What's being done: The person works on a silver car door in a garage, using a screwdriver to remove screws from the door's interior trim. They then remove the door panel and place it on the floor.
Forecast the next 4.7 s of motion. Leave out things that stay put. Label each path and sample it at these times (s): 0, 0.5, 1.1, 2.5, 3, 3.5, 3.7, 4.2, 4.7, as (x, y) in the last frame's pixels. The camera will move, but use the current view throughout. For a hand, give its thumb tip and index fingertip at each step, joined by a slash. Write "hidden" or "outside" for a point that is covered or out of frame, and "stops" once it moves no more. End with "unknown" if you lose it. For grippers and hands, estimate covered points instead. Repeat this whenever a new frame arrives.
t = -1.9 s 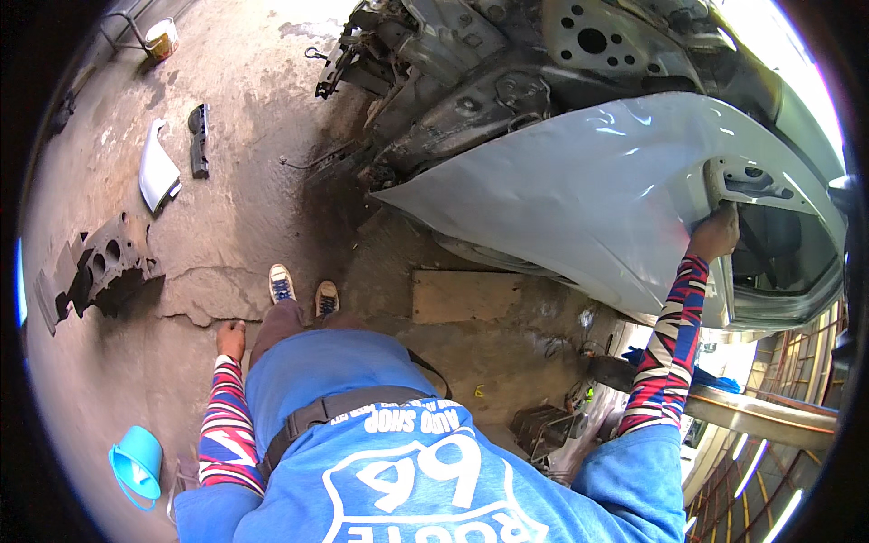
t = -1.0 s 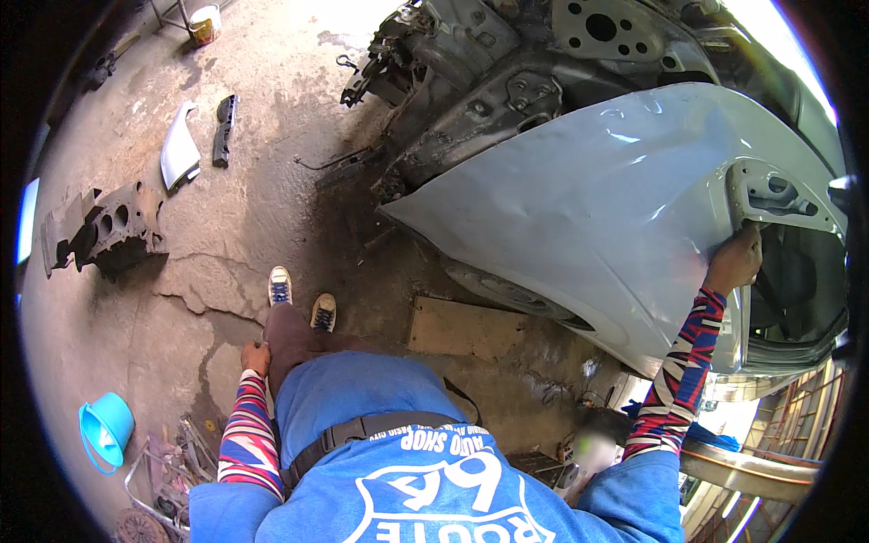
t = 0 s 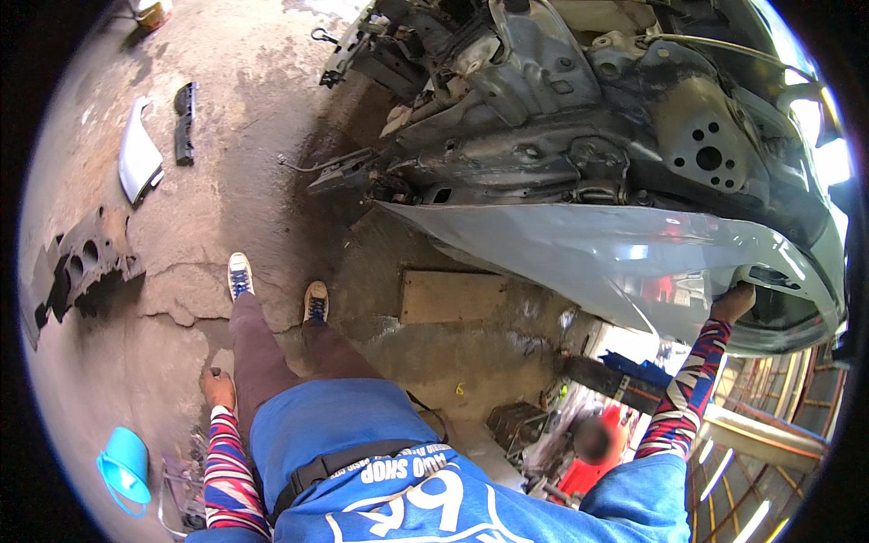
silver car door: (659, 269) (651, 293) (639, 290) (644, 271) (640, 267) stops
left hand: (222, 374)/(215, 372) (211, 324)/(207, 328) (196, 325)/(193, 330) (174, 287)/(174, 292) (172, 292)/(172, 295) (177, 295)/(176, 299) (175, 293)/(174, 298) (173, 289)/(172, 290) (173, 294)/(171, 300)
right hand: (745, 273)/(740, 264) (750, 296)/(744, 290) (743, 296)/(736, 287) (734, 277)/(728, 270) (730, 278)/(727, 272) (732, 280)/(727, 273) (735, 280)/(729, 273) (733, 276)/(721, 270) (731, 276)/(722, 269)

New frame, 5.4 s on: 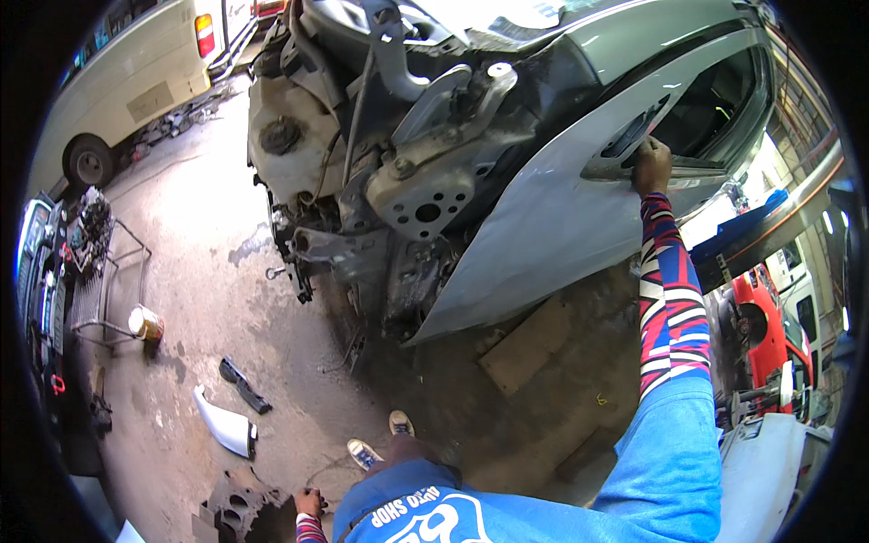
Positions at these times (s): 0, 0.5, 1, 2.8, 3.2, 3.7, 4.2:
silver car door: (591, 217) (582, 208) (590, 217) (544, 256) stops
left hand: (316, 489)/(317, 491) (394, 257)/(343, 205) (474, 216)/(450, 129) (467, 186)/(455, 140) (462, 190)/(452, 142) (456, 191)/(446, 143) (456, 187)/(444, 139)
right hand: (640, 134)/(634, 139) (634, 132)/(625, 142) (624, 134)/(632, 138) (537, 127)/(594, 136) (534, 122)/(594, 132) (527, 125)/(591, 131) (526, 122)/(597, 125)

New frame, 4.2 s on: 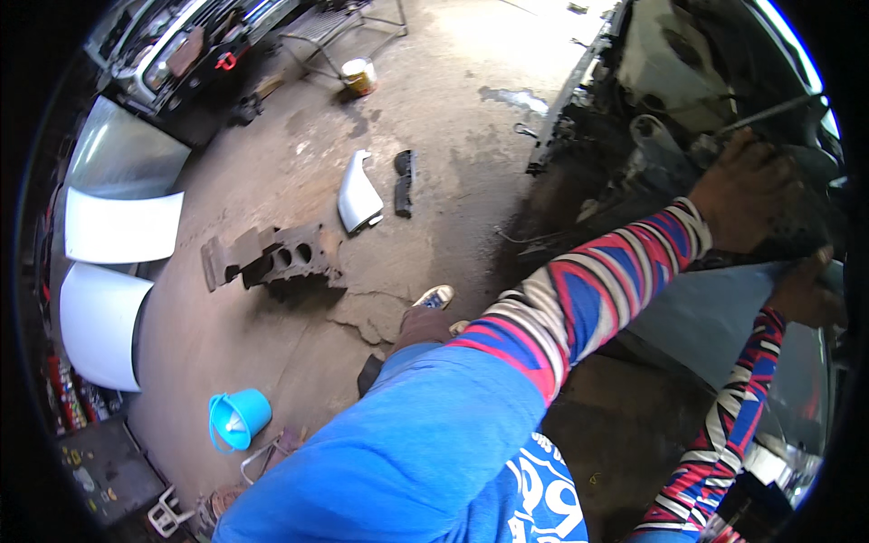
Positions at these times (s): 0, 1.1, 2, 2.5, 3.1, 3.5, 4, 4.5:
silver car door: (747, 333) (798, 346) (791, 346) (790, 350) (786, 357) stops
left hand: (774, 224)/(798, 190) (754, 205)/(799, 187) (758, 227)/(796, 190) (771, 235)/(807, 189) (765, 235)/(807, 194) (765, 229)/(804, 191) stops

